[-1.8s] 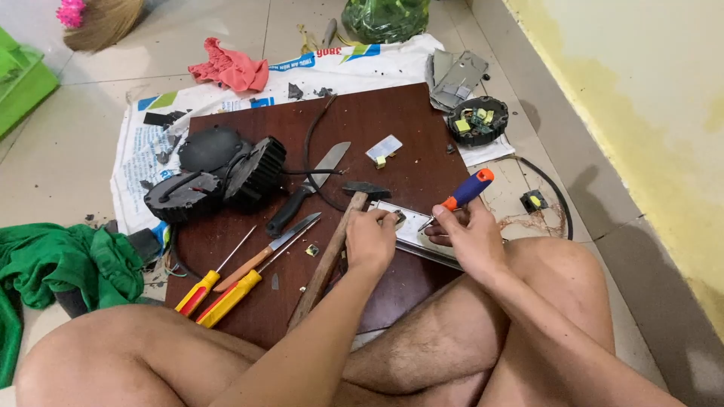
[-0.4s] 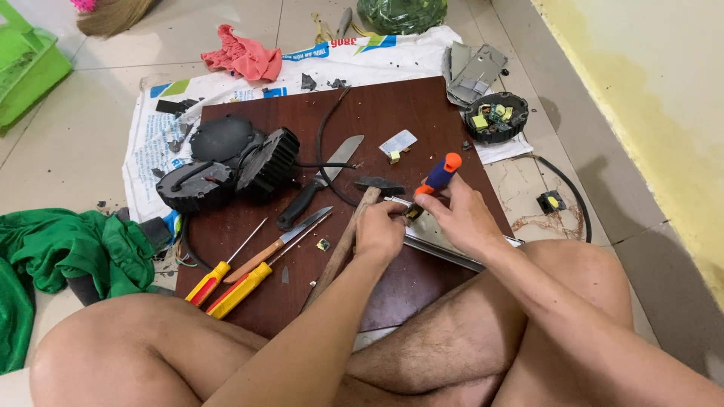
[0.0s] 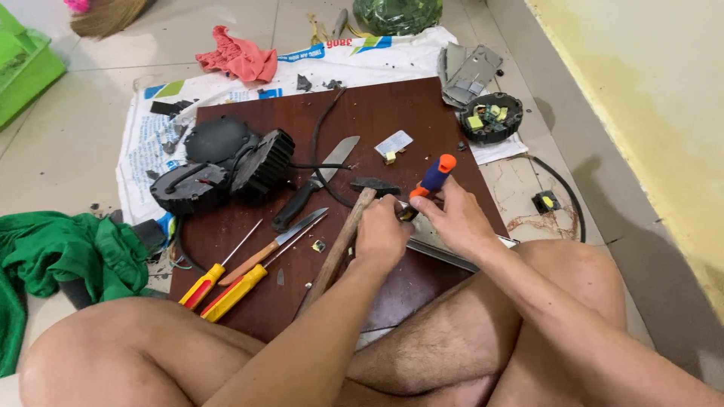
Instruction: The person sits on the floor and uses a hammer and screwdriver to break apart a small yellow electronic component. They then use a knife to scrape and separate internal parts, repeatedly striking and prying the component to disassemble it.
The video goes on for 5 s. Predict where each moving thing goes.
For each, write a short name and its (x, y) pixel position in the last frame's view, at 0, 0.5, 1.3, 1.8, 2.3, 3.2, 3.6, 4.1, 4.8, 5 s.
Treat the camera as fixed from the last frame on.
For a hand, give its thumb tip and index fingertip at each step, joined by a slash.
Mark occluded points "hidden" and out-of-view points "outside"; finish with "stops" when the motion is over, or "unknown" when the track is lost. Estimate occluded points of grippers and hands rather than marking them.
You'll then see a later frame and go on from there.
blue and orange screwdriver: (433, 179) (426, 185) (411, 182) (407, 178) (412, 174) (421, 174) stops
wooden-handled hammer: (343, 240) (343, 240) (349, 219) (347, 214) (378, 182) (396, 144) (388, 117) (397, 143) (398, 152) (390, 131)
left hand: (405, 228)/(401, 215) (401, 224)/(404, 210) (341, 252)/(328, 241) (343, 267)/(345, 281) (374, 242)/(361, 265) (397, 217)/(377, 244) (391, 215)/(366, 228) (400, 209)/(382, 239) (394, 237)/(368, 239) (396, 212)/(366, 235)
right hand: (416, 204)/(421, 191) (413, 207)/(418, 195) (398, 208)/(411, 199) (401, 204)/(411, 185) (407, 206)/(410, 178) (404, 217)/(410, 200) (408, 210)/(411, 168) (402, 214)/(409, 187) (410, 218)/(417, 164) (403, 214)/(413, 189)

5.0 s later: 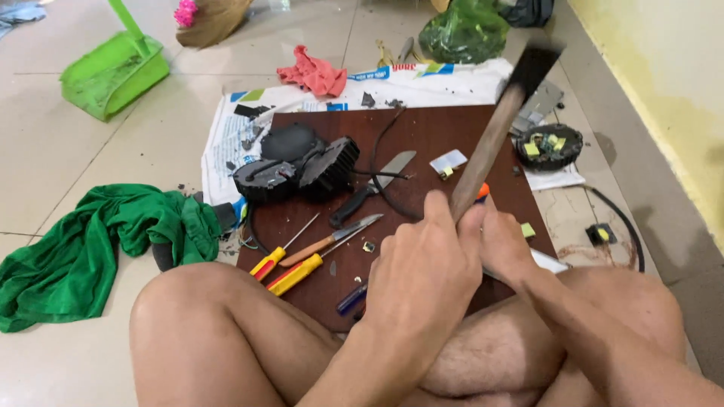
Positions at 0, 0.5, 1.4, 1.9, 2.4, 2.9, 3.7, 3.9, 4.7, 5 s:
blue and orange screwdriver: (482, 194) (481, 204) (479, 215) (478, 220) (473, 249) (454, 258) (461, 268) (469, 276) (437, 301) (459, 267)
wooden-handled hammer: (493, 141) (484, 164) (478, 170) (410, 199) (428, 228) (419, 288) stops
small yellow transformer: hidden hidden hidden (460, 228) (473, 239) (473, 259) (484, 270) (482, 272) (464, 295) (468, 261)
left hand: (477, 216)/(442, 235) (466, 226)/(438, 247) (466, 235)/(439, 249) (403, 232)/(384, 244) (483, 265)/(441, 249) (451, 263)/(434, 268) (454, 267)/(442, 278) (450, 268)/(435, 284) (428, 284)/(425, 310) (448, 259)/(420, 273)
right hand: (463, 232)/(474, 211) (474, 231)/(481, 207) (478, 240)/(485, 221) (456, 242)/(468, 225) (471, 255)/(474, 235) (463, 262)/(474, 260) (468, 261)/(484, 280) (467, 266)/(480, 283) (462, 283)/(477, 312) (469, 257)/(473, 275)

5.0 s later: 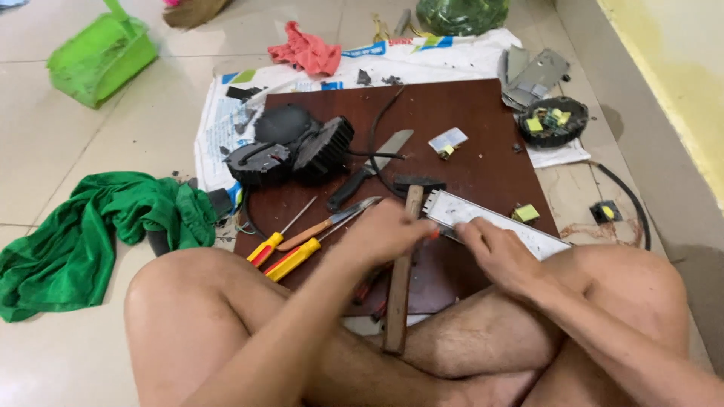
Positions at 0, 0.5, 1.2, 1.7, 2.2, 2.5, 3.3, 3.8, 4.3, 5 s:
blue and orange screwdriver: (431, 234) (440, 220) (451, 224) (455, 230) (368, 273) stops
wooden-handled hammer: (402, 266) (402, 266) (402, 266) (402, 266) (404, 232) (378, 216) (363, 233) stops
small yellow transformer: (458, 232) (476, 215) (467, 221) (482, 214) (485, 212) (479, 211) (475, 229) (465, 234) (487, 216) (491, 219)
left hand: (437, 231)/(411, 247) (442, 229)/(433, 224) (447, 231)/(441, 229) (456, 229)/(455, 228) (406, 278)/(400, 232) (380, 243)/(377, 222) (464, 226)/(464, 228) (430, 216)/(426, 222) (370, 262)/(367, 250) (326, 232)/(319, 224)
right hand: (460, 227)/(465, 246) (477, 205)/(478, 216) (466, 223)/(468, 214) (474, 225)/(484, 203) (498, 220)/(487, 193) (497, 215)/(478, 194) (485, 230)/(461, 215) (479, 222)/(460, 220) (500, 199)/(494, 214) (503, 204)/(494, 214)

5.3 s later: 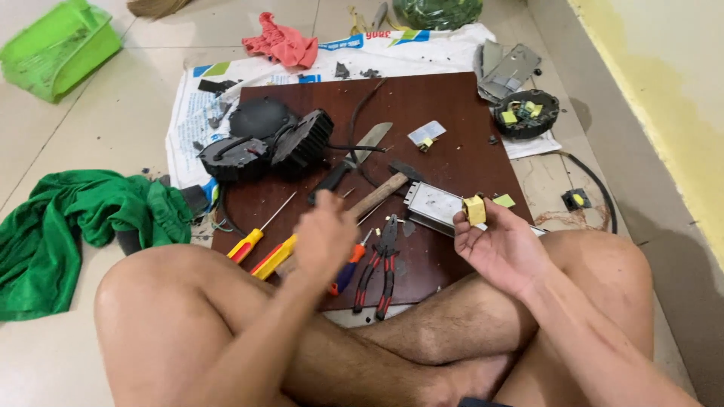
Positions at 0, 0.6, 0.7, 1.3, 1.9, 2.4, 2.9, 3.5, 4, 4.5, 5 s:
small yellow transformer: (474, 210) (465, 221) (463, 221) (453, 235) (462, 226) (450, 235) (438, 239) (437, 247) (441, 243) stops
wooden-handled knife: (329, 209) (463, 214) (466, 220) (466, 239) (470, 248) (457, 238) (432, 232) (407, 225) (412, 220) (402, 261) (442, 246)
left hand: (344, 219)/(336, 211) (439, 229)/(449, 224) (449, 226)/(454, 216) (442, 253)/(448, 226) (455, 257)/(465, 235) (453, 248)/(451, 224) (409, 230)/(410, 224) (433, 243)/(425, 235) (424, 247)/(421, 246) (416, 225)/(421, 243) (432, 256)/(438, 233)
right hand: (487, 198)/(472, 205) (476, 200)/(468, 229) (472, 200)/(463, 228) (464, 210)/(454, 240) (480, 210)/(459, 229) (466, 224)/(454, 215) (453, 227)/(449, 225) (444, 228)/(438, 235) (450, 228)/(446, 230) (448, 246)/(452, 219) (457, 241)/(449, 228)

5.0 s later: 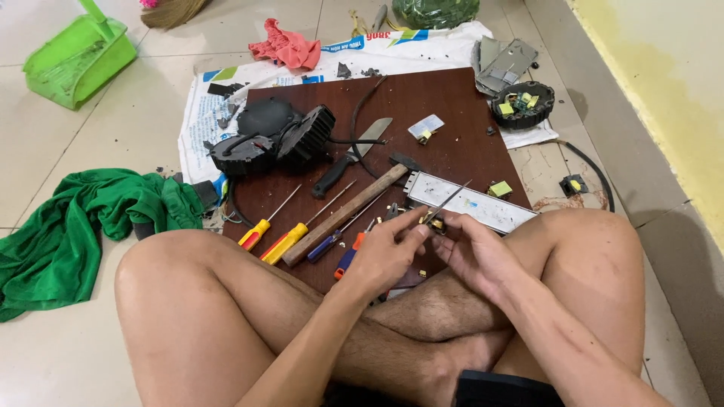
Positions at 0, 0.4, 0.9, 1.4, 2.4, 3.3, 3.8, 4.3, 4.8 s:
small yellow transformer: (433, 222) (440, 225) (439, 224) (437, 227) (438, 230) (437, 232) (454, 228) (440, 233) (449, 220)
wooden-handled knife: (429, 218) (429, 218) (412, 230) (403, 211) (379, 216) (372, 219) (366, 215) (405, 226) (361, 219)
strip of yellow tape: hidden hidden hidden hidden (415, 218) (409, 217) (406, 212) (419, 209) (363, 201)
left hand: (423, 233)/(429, 213) (425, 235)/(427, 220) (417, 217)/(421, 211) (429, 229)/(425, 223) (399, 217)/(402, 224) (383, 205)/(387, 215) (370, 200)/(374, 201) (444, 215)/(422, 225) (390, 204)/(370, 209)
right hand: (448, 220)/(440, 210) (444, 238)/(448, 217) (443, 242)/(449, 215) (450, 230)/(448, 211) (452, 227)/(436, 208) (443, 233)/(431, 214) (469, 225)/(444, 204) (446, 216)/(441, 215) (465, 206)/(441, 205)

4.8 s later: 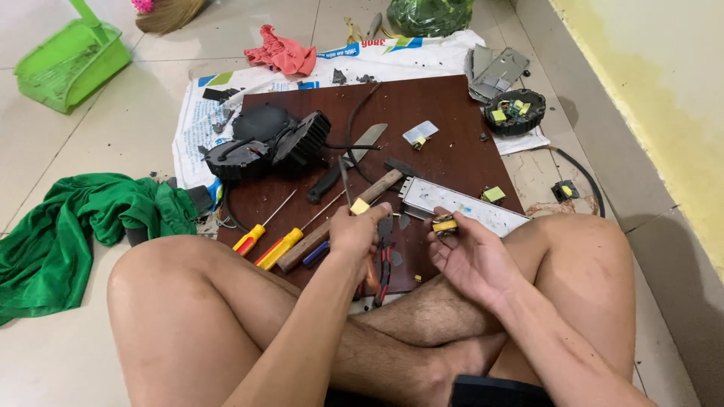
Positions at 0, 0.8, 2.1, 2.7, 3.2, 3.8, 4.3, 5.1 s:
small yellow transformer: (445, 225) (433, 220) (455, 234) (456, 228) (455, 230) (479, 214) stops
wooden-handled knife: (358, 224) (433, 221) (461, 236) (463, 231) (443, 224) (440, 250) (440, 254) (446, 253)
strip of yellow tape: (360, 207) (380, 201) stops
left hand: (386, 210)/(366, 214) (427, 233)/(428, 217) (453, 250)/(450, 231) (464, 243)/(455, 226) (446, 229)/(446, 225) (440, 253)/(441, 263) (437, 255)/(447, 278) (440, 247)/(456, 268)
right hand: (460, 211)/(437, 211) (443, 219)/(439, 216) (465, 218)/(444, 227) (473, 215)/(448, 224) (466, 212)/(443, 223) (491, 191)/(471, 205) (483, 201)/(462, 206) (477, 198)/(474, 214)

